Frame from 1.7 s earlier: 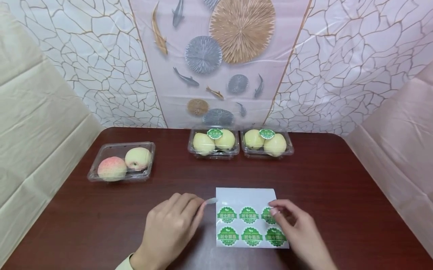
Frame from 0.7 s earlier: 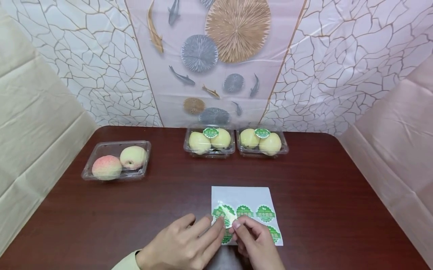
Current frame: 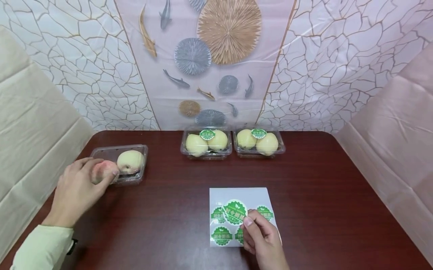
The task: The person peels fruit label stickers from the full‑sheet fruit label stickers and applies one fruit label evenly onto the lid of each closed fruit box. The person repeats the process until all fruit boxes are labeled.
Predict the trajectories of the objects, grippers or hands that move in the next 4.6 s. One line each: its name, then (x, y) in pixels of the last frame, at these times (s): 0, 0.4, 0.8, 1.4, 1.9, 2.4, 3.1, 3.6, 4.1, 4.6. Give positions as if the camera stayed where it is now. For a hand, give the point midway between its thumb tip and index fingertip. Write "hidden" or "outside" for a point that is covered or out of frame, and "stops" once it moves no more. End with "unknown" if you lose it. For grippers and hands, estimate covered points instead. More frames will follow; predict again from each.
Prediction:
left hand: (116, 167) (108, 155) (111, 150) (108, 146) (105, 149) (106, 150) (105, 151) (105, 150) (107, 151) (110, 151)

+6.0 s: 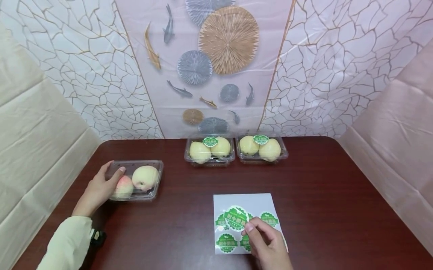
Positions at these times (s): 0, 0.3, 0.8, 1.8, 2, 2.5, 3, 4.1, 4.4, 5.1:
clear plastic box with a pink and a pale peach: (133, 180) (135, 181) (140, 183) (150, 184) (152, 184) (157, 186) (165, 188) (183, 191) (187, 192) (201, 193)
left hand: (123, 163) (125, 164) (130, 165) (141, 165) (143, 165) (148, 167) (153, 167) (163, 174) (168, 177) (183, 188)

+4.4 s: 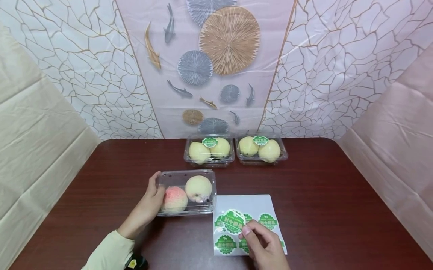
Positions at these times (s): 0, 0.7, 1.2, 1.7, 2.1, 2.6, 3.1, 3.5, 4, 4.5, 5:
clear plastic box with a pink and a pale peach: (187, 193) (201, 194) (212, 197) stops
round green fruit label sticker: (233, 221) (235, 220) (234, 204) (222, 194) (216, 194) (219, 198) (220, 195) (217, 192) stops
white sheet of green label stickers: (246, 224) (254, 226) (264, 230) stops
left hand: (167, 178) (182, 189) (192, 193) (204, 191) (209, 195) (211, 200) (213, 196) (209, 191) (205, 191) (205, 184) (207, 187)
right hand: (244, 230) (248, 228) (250, 212) (236, 201) (230, 199) (230, 199) (235, 190) (233, 190) (231, 188) unknown

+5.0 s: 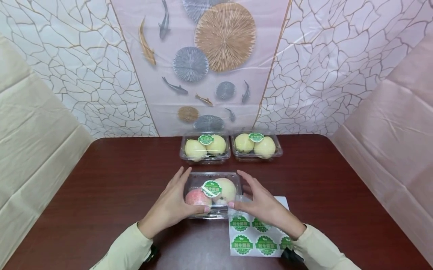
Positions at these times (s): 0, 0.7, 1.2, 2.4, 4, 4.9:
clear plastic box with a pink and a pale peach: (212, 195) (210, 194) (202, 192) (167, 186) (147, 174) (147, 172)
round green fruit label sticker: (211, 189) (210, 188) (200, 186) (165, 180) (146, 169) (146, 166)
left hand: (204, 185) (204, 189) (195, 187) (160, 184) (138, 175) (138, 173)
right hand: (237, 185) (232, 185) (222, 183) (203, 186) unknown

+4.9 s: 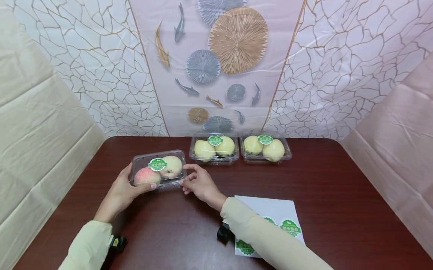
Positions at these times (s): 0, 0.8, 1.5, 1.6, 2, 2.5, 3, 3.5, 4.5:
clear plastic box with a pink and a pale peach: (158, 170) (158, 167) (159, 163) (159, 161) (159, 158) (160, 156) (159, 153) (160, 150) (163, 148)
round green fruit label sticker: (158, 164) (158, 161) (158, 156) (158, 155) (159, 152) (160, 150) (159, 147) (159, 144) (163, 141)
left hand: (149, 170) (150, 167) (150, 161) (149, 160) (151, 158) (152, 155) (152, 152) (153, 149) (153, 148)
right hand: (186, 174) (186, 172) (184, 167) (183, 167) (184, 165) (183, 165) (181, 164) (182, 161) (182, 158)

